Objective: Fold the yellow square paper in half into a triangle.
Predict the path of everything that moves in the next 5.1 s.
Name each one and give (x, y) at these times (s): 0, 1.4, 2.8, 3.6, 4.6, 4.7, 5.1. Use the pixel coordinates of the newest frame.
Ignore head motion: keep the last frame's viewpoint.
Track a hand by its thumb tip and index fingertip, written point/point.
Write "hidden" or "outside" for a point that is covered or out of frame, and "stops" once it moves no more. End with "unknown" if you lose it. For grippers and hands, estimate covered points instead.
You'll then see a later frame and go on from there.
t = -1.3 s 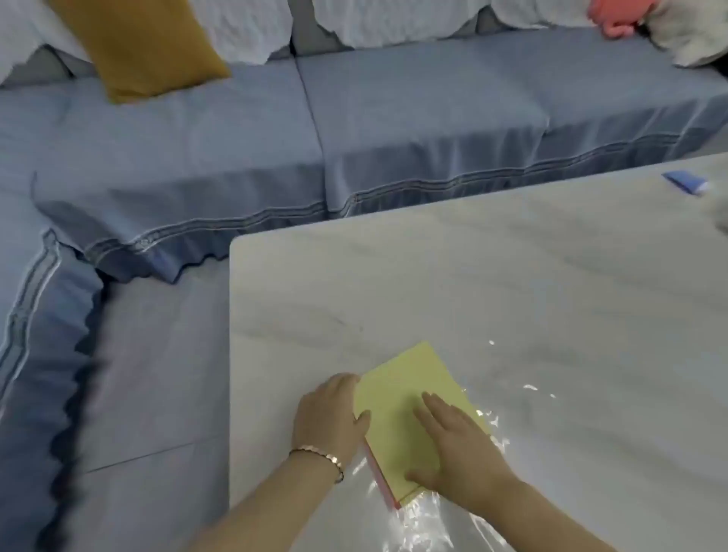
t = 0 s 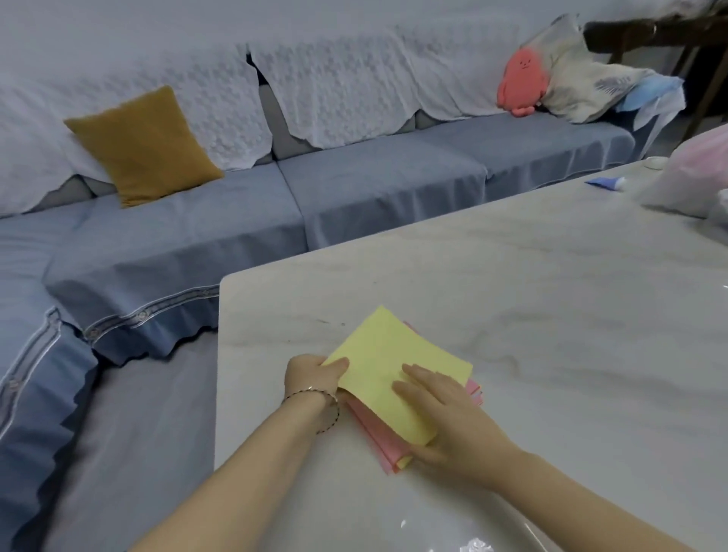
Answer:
yellow paper sheet: (394, 371) (411, 521) (396, 502) (396, 488) (391, 475) (413, 468) (553, 425)
pink paper sheet: (381, 432) (381, 432) (381, 432) (381, 432) (381, 432) (381, 432) (399, 381)
left hand: (345, 367)/(341, 376) (401, 462)/(399, 432) (352, 468)/(356, 469) (349, 472)/(351, 473) (342, 472)/(344, 472) (361, 459)/(361, 459) (405, 439)/(387, 392)
right hand: (396, 442)/(391, 379) (427, 461)/(428, 480) (400, 453)/(390, 437) (406, 399)/(398, 374) outside/(407, 448) (424, 468)/(423, 424) (543, 408)/(546, 381)

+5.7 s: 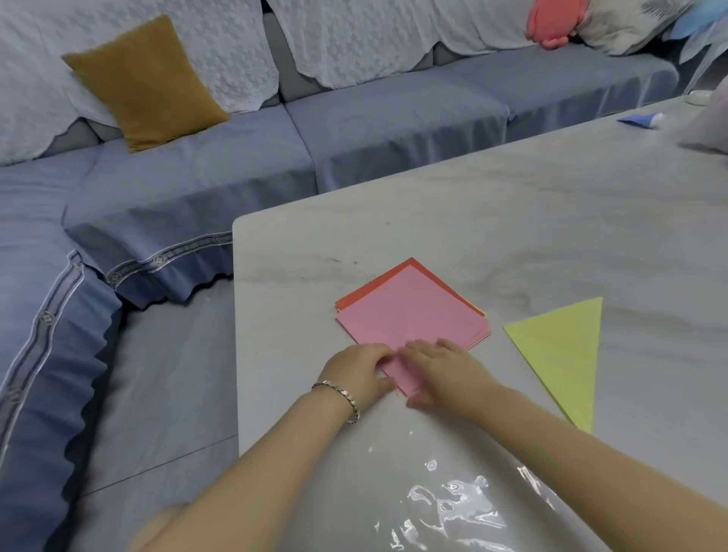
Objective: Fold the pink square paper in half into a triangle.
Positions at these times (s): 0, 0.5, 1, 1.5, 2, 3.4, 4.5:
pink paper sheet: (412, 319) (412, 342) (410, 379) (423, 383) (426, 404) (400, 374) (416, 401)
left hand: (394, 373)/(393, 351) (380, 373)/(389, 361) (378, 365)/(371, 369) (389, 368)/(396, 387) (415, 368)/(423, 345) (369, 380)/(372, 381) (364, 400)/(374, 401)
right hand: (402, 389)/(394, 335) (417, 392)/(413, 399) (422, 415)/(417, 427) (431, 358)/(440, 372) (430, 355)/(438, 348) (389, 391)/(386, 381) (418, 377)/(412, 318)

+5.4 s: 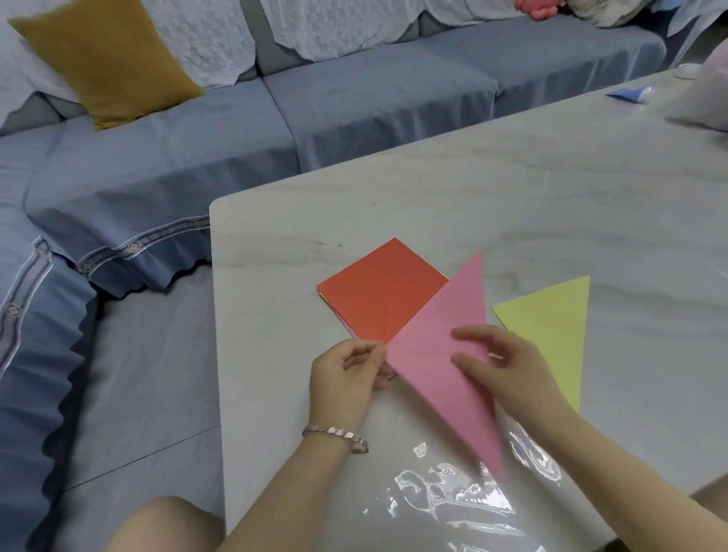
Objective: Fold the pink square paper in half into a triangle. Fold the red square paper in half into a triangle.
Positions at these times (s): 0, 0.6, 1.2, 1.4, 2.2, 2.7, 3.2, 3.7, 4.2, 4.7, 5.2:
pink paper sheet: (449, 359) (559, 336) stops
red paper sheet: (381, 287) (381, 287) (393, 294) (394, 296) (422, 362) (426, 372) (422, 390) (423, 399) (424, 400) (434, 420) (386, 384)
left hand: (381, 351)/(384, 349) (394, 355)/(388, 323) (389, 334)/(387, 326) (388, 336)/(381, 355) (390, 339)/(370, 324) (385, 359)/(393, 362) (410, 349)/(420, 325) (409, 348)/(415, 322) (404, 349)/(415, 332) (407, 367)/(409, 346) (343, 384)/(349, 386)
right hand: (452, 357)/(448, 337) (474, 371)/(459, 361) (436, 381)/(419, 369) (441, 378)/(424, 349) (424, 419)/(424, 418) (441, 343)/(441, 348) (429, 342)/(432, 339) (431, 341)/(429, 330) (432, 344)/(426, 338) (411, 361)/(401, 361) (399, 397)/(392, 409)

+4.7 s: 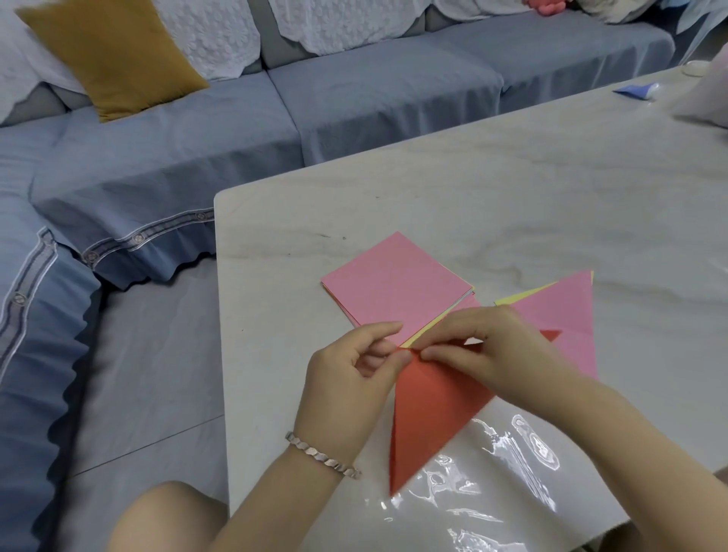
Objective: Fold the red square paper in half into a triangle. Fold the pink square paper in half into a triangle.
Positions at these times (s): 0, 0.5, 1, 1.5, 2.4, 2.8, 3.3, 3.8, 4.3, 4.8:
red paper sheet: (438, 401) (389, 372) (392, 373) (392, 375) (397, 379) (525, 334) (568, 349) stops
pink paper sheet: (395, 287) (395, 287) (395, 287) (395, 287) (395, 287) (395, 287) (396, 283) (396, 322) (406, 359) (410, 360)
left hand: (410, 356)/(413, 334) (346, 374)/(352, 376) (344, 376)/(350, 379) (343, 377)/(349, 379) (341, 375)/(345, 376) (401, 338)/(386, 299) (390, 336)/(382, 315) (412, 373)/(396, 384) (382, 331)/(362, 312) (374, 336)/(378, 335)
right hand: (414, 350)/(405, 350) (401, 386)/(394, 399) (401, 336)/(404, 319) (390, 314)/(390, 283) (418, 443)/(426, 328) (518, 328)/(511, 302) (457, 378)/(439, 363) (415, 378)/(409, 369) (420, 409)/(411, 402) (432, 410)/(417, 407)

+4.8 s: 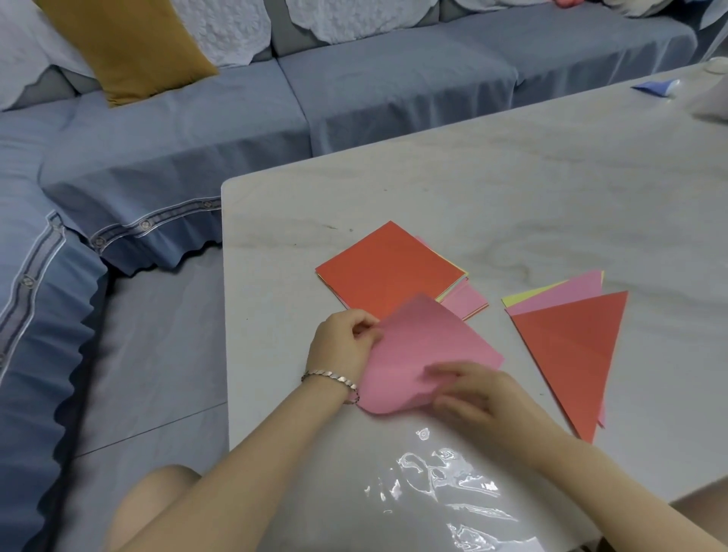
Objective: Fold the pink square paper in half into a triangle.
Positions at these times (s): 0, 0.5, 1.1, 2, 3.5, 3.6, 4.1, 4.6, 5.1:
pink paper sheet: (419, 353) (416, 369) (424, 394) (421, 405) (400, 360) (403, 363) (409, 370) (409, 369) (434, 377)
left hand: (379, 329)/(383, 328) (380, 338)/(391, 328) (404, 355)/(401, 314) (409, 363)/(413, 337) (365, 367)/(368, 368) (364, 368)/(367, 369) (365, 368)/(368, 370) (365, 370)/(367, 370) (378, 369)/(380, 369)
right hand: (436, 405)/(420, 402) (435, 350)/(434, 358) (430, 355)/(439, 338) (429, 359)/(428, 345) (411, 380)/(408, 387) (424, 371)/(430, 379) (408, 306)/(405, 283) (433, 404)/(420, 332) (442, 379)/(438, 344)

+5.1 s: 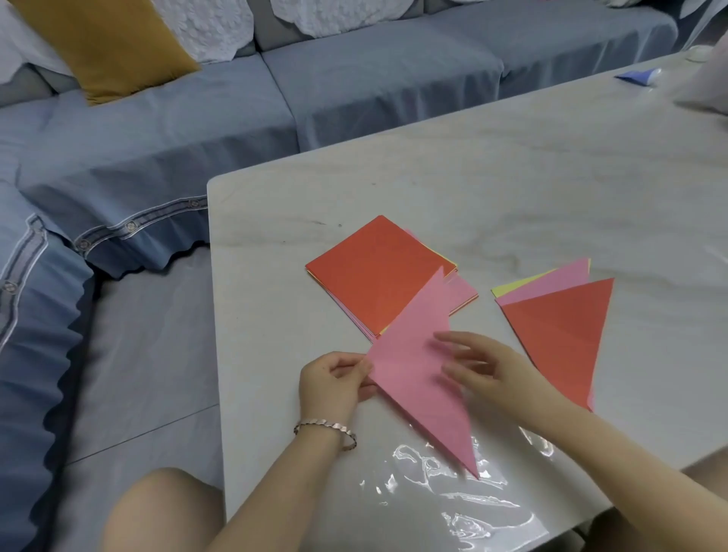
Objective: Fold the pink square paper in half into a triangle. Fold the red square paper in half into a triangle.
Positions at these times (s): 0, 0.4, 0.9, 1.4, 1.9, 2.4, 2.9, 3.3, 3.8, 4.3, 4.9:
pink paper sheet: (423, 366) (548, 323) (539, 315) stops
red paper sheet: (378, 270) (378, 270) (381, 268) (386, 317) (390, 350) (403, 350) (409, 367) (406, 373) (406, 381) (413, 422) (384, 350)
left hand: (370, 363)/(372, 363) (394, 326)/(373, 282) (378, 309)/(374, 305) (423, 362)/(409, 371) (354, 311)/(343, 294) (368, 333)/(381, 336) (391, 331)/(396, 308) (389, 331)/(395, 310) (388, 337)/(395, 315) (398, 367)/(401, 336) (350, 351)/(354, 351)
right hand: (434, 370)/(429, 335) (539, 313)/(535, 291) (449, 365)/(433, 355) (422, 371)/(414, 367) (413, 404)/(400, 399) (414, 327)/(410, 331) (412, 326)/(412, 322) (413, 330)/(412, 312) (415, 332)/(412, 316) (401, 368)/(388, 363) (396, 370)/(396, 388)

